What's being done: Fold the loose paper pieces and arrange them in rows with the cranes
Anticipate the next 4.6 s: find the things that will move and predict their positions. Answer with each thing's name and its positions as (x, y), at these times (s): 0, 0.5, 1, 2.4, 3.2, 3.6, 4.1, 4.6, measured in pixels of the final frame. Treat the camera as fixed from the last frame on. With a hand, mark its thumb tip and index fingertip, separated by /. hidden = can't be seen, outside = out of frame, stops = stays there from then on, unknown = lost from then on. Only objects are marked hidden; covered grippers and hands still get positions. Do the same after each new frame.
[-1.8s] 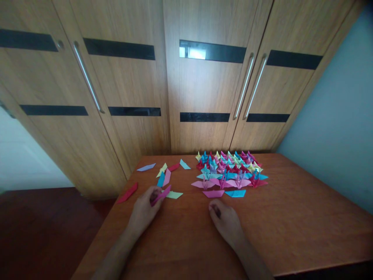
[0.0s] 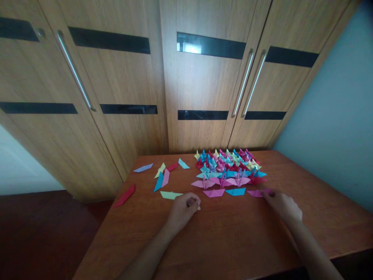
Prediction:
light green paper boat: (170, 195) (170, 195) (170, 195) (176, 195) (207, 210) (207, 212) (258, 189) hidden
left hand: (199, 202)/(200, 205) (199, 203)/(201, 206) (199, 203)/(201, 207) (171, 199)/(173, 194) (205, 213)/(205, 216) (206, 214)/(207, 217) (201, 207)/(201, 210) (202, 208)/(202, 213)
right hand: (263, 192)/(267, 198) (261, 188)/(265, 194) (262, 188)/(266, 193) (212, 208)/(213, 214) (209, 210)/(208, 213) (212, 208)/(209, 217) (263, 189)/(261, 197) unknown

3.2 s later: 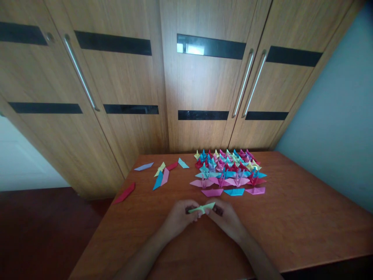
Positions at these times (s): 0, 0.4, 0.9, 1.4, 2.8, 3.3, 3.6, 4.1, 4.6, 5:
light green paper boat: (202, 208) (203, 210) (255, 189) hidden (276, 189) stops
red paper boat: (125, 193) (125, 193) (125, 193) (125, 193) (128, 188) (132, 193) (146, 195) (205, 205) (212, 212) (216, 208)
left hand: (202, 212)/(202, 215) (203, 212)/(204, 216) (198, 205)/(198, 209) (200, 207)/(199, 212) (131, 188)/(128, 186) (133, 197)/(134, 192) (149, 198)/(151, 190) (204, 212)/(208, 203) (211, 211)/(211, 210) (206, 208)/(208, 205)
right hand: (206, 209)/(205, 212) (209, 207)/(206, 216) (261, 190)/(259, 198) unknown

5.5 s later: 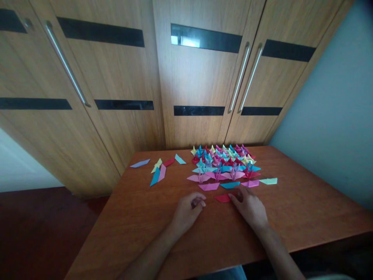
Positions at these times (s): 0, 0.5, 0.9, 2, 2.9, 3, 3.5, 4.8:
blue paper boat: (155, 177) (155, 177) (155, 177) (156, 173) (194, 194) (205, 205) (214, 207) (242, 191)
left hand: (201, 206)/(206, 201) (201, 207)/(208, 202) (201, 208)/(208, 203) (158, 176)/(153, 177) (194, 198)/(191, 195) (207, 208)/(206, 206) (206, 212)/(206, 208) (204, 219)/(210, 216)
right hand: (233, 195)/(235, 190) (226, 197)/(227, 195) (224, 194)/(226, 193) (214, 204)/(212, 207) (213, 202)/(211, 206) (211, 206)/(210, 211) (221, 203)/(220, 211) (248, 189)/(253, 194)

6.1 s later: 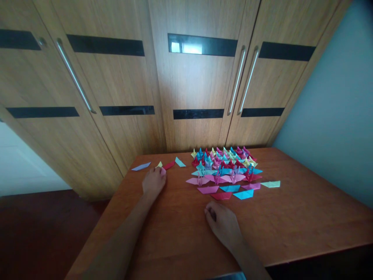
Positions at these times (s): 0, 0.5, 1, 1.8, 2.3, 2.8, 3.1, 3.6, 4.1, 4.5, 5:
light pink paper boat: (163, 173) (168, 180) (198, 200) (234, 194) (270, 196) (265, 193) stops
left hand: (165, 172)/(162, 171) (165, 183)/(170, 174) (199, 202)/(198, 204) (198, 204)/(198, 210) (194, 202)/(194, 207) (195, 204)/(195, 210) (194, 203)/(195, 209) (194, 202)/(195, 208) (159, 177)/(161, 177) (148, 169)/(144, 165) (146, 171)/(145, 168)
right hand: (210, 211)/(209, 215) (210, 211)/(209, 215) (210, 207)/(207, 206) (242, 195)/(242, 202) (277, 197)/(281, 203) (272, 194)/(276, 198) (272, 193)/(275, 195) (241, 194)/(241, 198) (197, 208)/(200, 217) stops

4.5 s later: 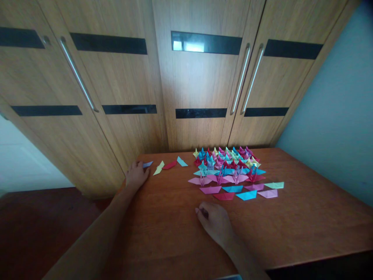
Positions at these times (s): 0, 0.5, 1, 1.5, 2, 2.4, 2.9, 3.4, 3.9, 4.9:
lavender paper boat: (146, 165) (147, 167) (156, 176) (215, 211) (226, 209) (220, 203) (219, 203) (216, 204) stops
yellow paper boat: (159, 168) (159, 168) (159, 168) (159, 168) (159, 168) (159, 168) (159, 168) (159, 168) (159, 166) (198, 190)
left hand: (150, 168)/(146, 164) (148, 170)/(147, 167) (156, 179)/(154, 172) (213, 219)/(220, 212) (232, 238)/(230, 218) (237, 246)/(228, 217) (235, 245)/(227, 217) (200, 207)/(200, 189) (159, 169)/(155, 170) (197, 195)/(196, 197)
right hand: (199, 209)/(202, 217) (200, 209)/(203, 217) (200, 205)/(202, 214) (217, 206)/(217, 213) (234, 207)/(233, 205) (239, 207)/(236, 207) (239, 207)/(236, 207) (236, 209)/(232, 208) (199, 223)/(193, 226) (209, 206)/(206, 203)

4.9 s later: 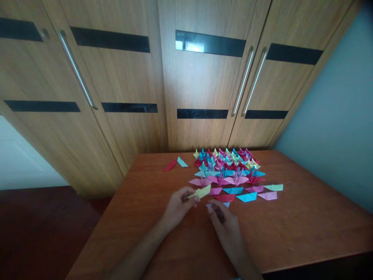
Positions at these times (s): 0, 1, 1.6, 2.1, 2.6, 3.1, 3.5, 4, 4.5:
yellow paper boat: (200, 192) (243, 209) (241, 205) stops
red paper boat: (170, 166) (170, 166) (170, 166) (170, 166) (170, 166) (172, 164) (172, 166) (184, 183) (195, 199)
left hand: (199, 197)/(197, 198) (195, 199)/(196, 203) (196, 201)/(197, 205) (196, 201)/(198, 206) (180, 189)/(182, 188) (173, 167)/(168, 165) (173, 169)/(170, 167) (185, 189)/(184, 182) (197, 202)/(194, 199)
right hand: (211, 208)/(207, 205) (248, 207)/(254, 216) (248, 206)/(253, 214) (249, 204)/(253, 210) (196, 212)/(199, 221) (190, 220)/(193, 227) (190, 219)/(193, 226) (197, 209)/(195, 214) (205, 202)/(207, 199)

